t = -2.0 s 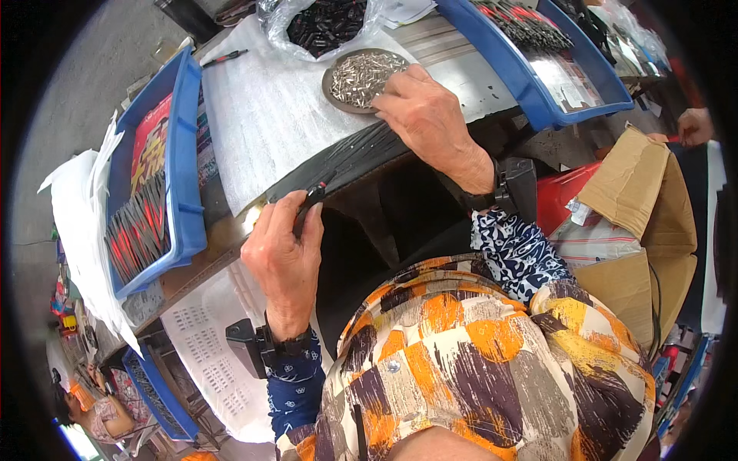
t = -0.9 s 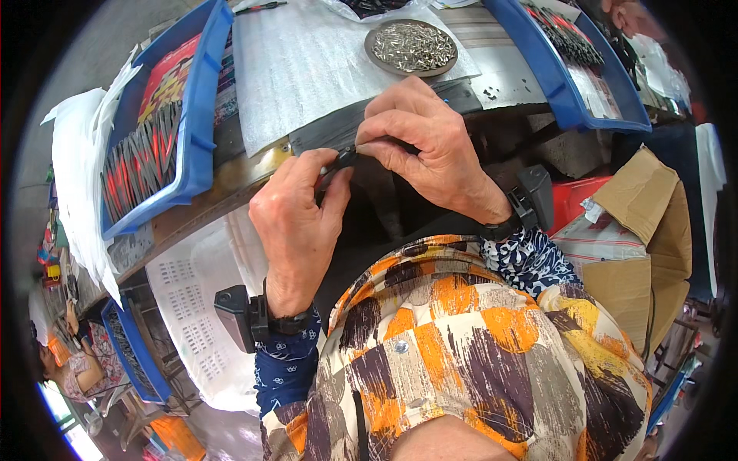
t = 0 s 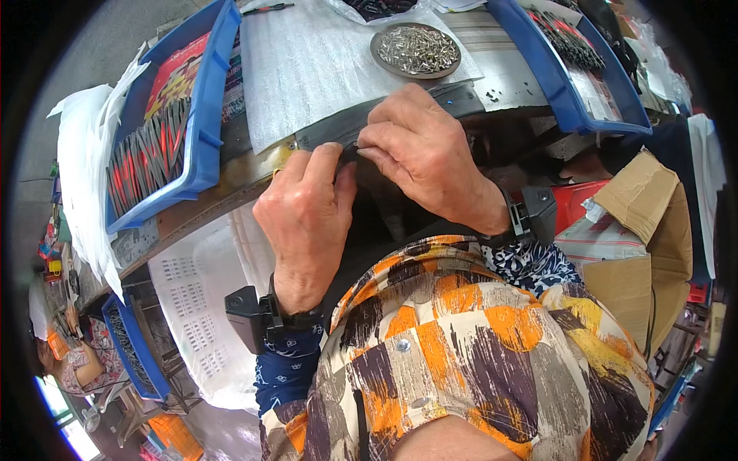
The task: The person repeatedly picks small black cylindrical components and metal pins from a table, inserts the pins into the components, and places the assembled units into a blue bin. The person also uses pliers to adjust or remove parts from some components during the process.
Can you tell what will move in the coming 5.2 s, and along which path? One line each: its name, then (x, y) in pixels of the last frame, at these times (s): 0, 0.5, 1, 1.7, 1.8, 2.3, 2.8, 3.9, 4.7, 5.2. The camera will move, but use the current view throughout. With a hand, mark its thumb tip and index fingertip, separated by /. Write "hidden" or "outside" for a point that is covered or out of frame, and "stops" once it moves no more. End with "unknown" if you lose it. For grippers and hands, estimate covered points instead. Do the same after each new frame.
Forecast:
black and red pen-shaped component: (343, 161) (351, 150) (353, 144) (357, 139) (354, 138) (349, 137) (348, 156) (339, 161) (345, 149) (341, 148)
small silver metal pin: (356, 148) (358, 144) (359, 138) (361, 132) (357, 133) (353, 130) hidden (356, 145) (355, 139) (354, 136)
left hand: (346, 169)/(340, 152) (345, 166)/(343, 146) (343, 160)/(342, 142) (347, 153)/(344, 143) (345, 151)/(342, 142) (344, 154)/(338, 135) (352, 165)/(347, 142) (350, 163)/(343, 146) (343, 151)/(339, 135) (348, 154)/(339, 138)
right hand: (369, 152)/(370, 138) (373, 145)/(372, 135) (373, 145)/(375, 134) (373, 139)/(380, 137) (370, 138)/(376, 137) (360, 134)/(362, 125) (364, 145)/(356, 138) (365, 131)/(361, 140) (354, 125)/(356, 130) (360, 120)/(356, 135)

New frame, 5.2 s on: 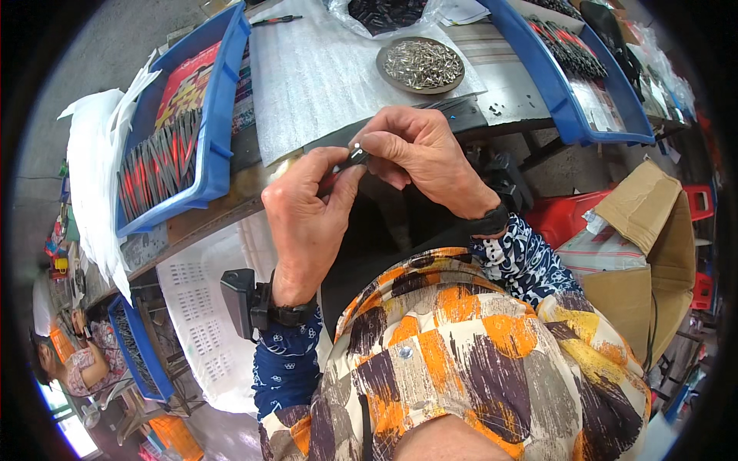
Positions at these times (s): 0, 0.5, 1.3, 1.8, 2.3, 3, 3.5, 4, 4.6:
black and red pen-shaped component: (346, 164) (343, 166) (341, 168) (342, 179) (347, 168) (330, 167) (223, 157) (188, 141) (192, 118)
left hand: (353, 170)/(344, 154) (356, 173)/(342, 158) (349, 173)/(339, 157) (355, 178)/(348, 164) (354, 176)/(344, 160) (329, 171)/(318, 157) (232, 156)/(219, 149) (193, 144)/(182, 145) (196, 121)/(184, 121)
right hand: (364, 137)/(360, 151) (363, 141)/(360, 154) (357, 139)/(351, 152) (354, 153)/(353, 154) (364, 146)/(356, 154) (361, 139)/(343, 133) (356, 142)/(342, 138) (357, 127)/(345, 125) (357, 135)/(347, 135)

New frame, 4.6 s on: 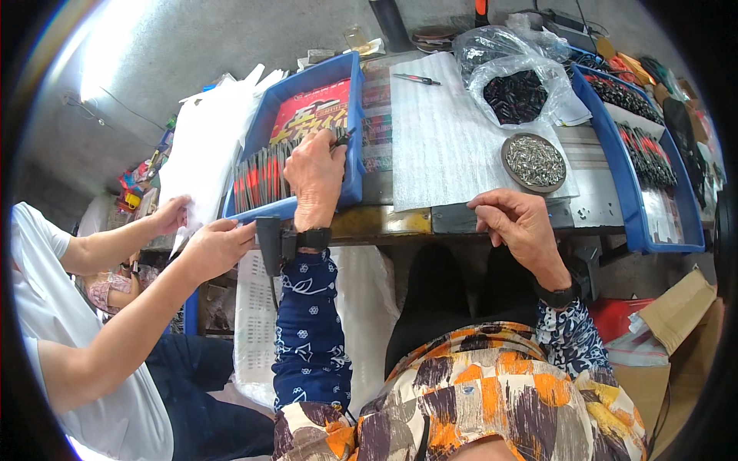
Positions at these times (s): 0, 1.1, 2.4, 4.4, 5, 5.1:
black and red pen-shaped component: (338, 142) (420, 180) (454, 229) (469, 242) (476, 241) (478, 238)
small silver metal pin: hidden (436, 169) (469, 220) hidden hidden hidden
left hand: (341, 147)/(330, 142) (424, 188)/(415, 175) (461, 234)/(456, 220) (465, 248)/(465, 236) (471, 246)/(472, 235) (472, 242)/(472, 231)
right hand: (480, 211)/(471, 207) (482, 197)/(471, 185) (477, 210)/(467, 220) (476, 224)/(474, 229) (482, 223)/(482, 231) (482, 221)/(481, 227)

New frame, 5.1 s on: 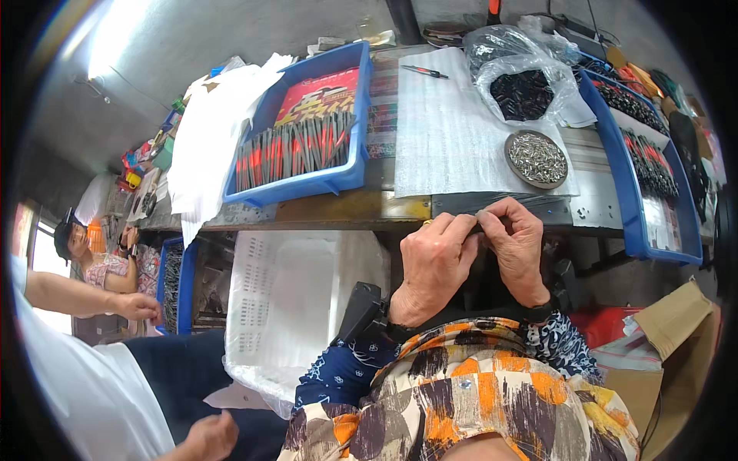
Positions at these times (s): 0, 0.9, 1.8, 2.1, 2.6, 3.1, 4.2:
black and red pen-shaped component: (476, 229) (460, 234) (466, 241) (458, 256) (308, 285) (321, 271) (440, 259)
left hand: (470, 233)/(471, 221) (467, 236)/(468, 221) (470, 234)/(469, 239) (472, 238)/(466, 248) (312, 285)/(309, 293) (319, 274)/(320, 280) (447, 265)/(440, 253)
right hand: (480, 213)/(479, 219) (480, 215)/(473, 221) (480, 224)/(470, 230) (477, 233)/(467, 235) (470, 247)/(460, 239) (446, 255)/(437, 246) (457, 239)/(448, 243)

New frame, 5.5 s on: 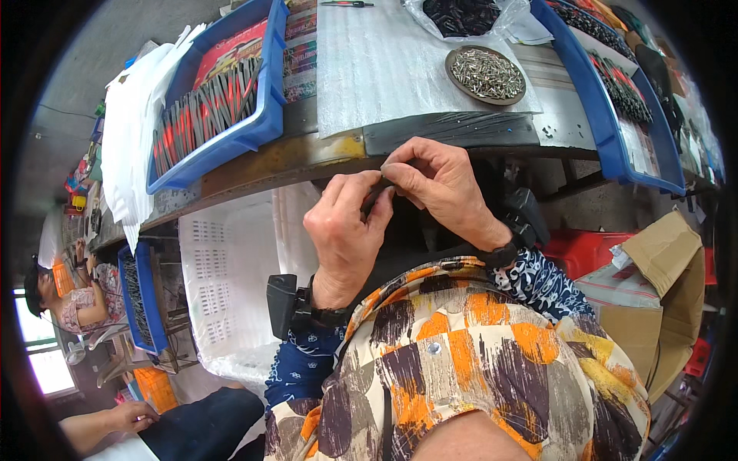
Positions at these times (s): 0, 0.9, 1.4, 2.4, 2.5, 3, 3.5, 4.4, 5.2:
black and red pen-shaped component: (372, 194) (391, 185) (347, 192) (332, 179) (333, 179) (360, 191) (372, 193) (375, 192) (335, 203)
left hand: (382, 190)/(376, 174) (390, 192)/(391, 188) (348, 198)/(349, 194) (331, 189)/(334, 182) (333, 187)/(336, 179) (364, 194)/(366, 186) (376, 197)/(378, 187) (371, 193)/(374, 198) (330, 204)/(337, 211)
right hand: (387, 168)/(387, 170) (402, 162)/(393, 164) (343, 134)/(347, 117) (353, 124)/(346, 105) (349, 134)/(348, 115) (358, 169)/(366, 171) (376, 171)/(379, 175) (369, 137)/(369, 117) (263, 116)/(282, 126)

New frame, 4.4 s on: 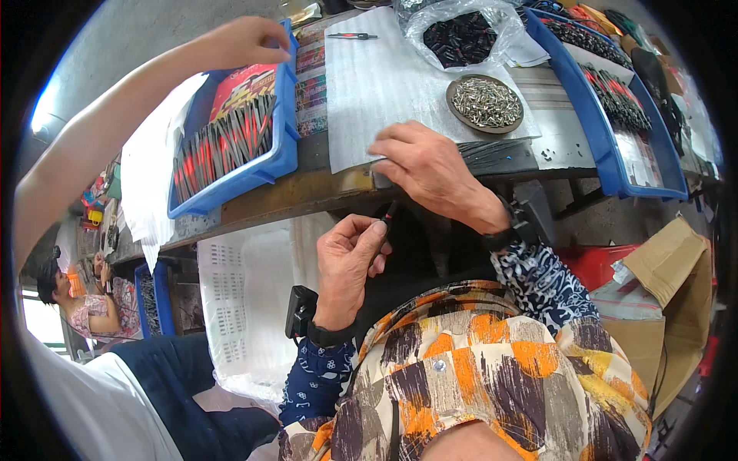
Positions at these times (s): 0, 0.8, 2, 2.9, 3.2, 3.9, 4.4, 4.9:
black and red pen-shaped component: (384, 222) (348, 233) (336, 235) (386, 222) (382, 225) (388, 235) (392, 238) (392, 242)
left hand: (380, 224)/(384, 229) (342, 234)/(349, 241) (330, 238)/(338, 241) (392, 227)/(391, 217) (392, 228)/(386, 220) (399, 232)/(390, 223) (401, 235)/(394, 223) (401, 244)/(391, 233)
right hand: (377, 171)/(376, 152) (278, 151)/(297, 160) (363, 175)/(364, 157) (386, 207)/(391, 210) (396, 205)/(392, 211) (407, 209)/(399, 215) (400, 214)/(400, 217) (410, 217)/(403, 225)

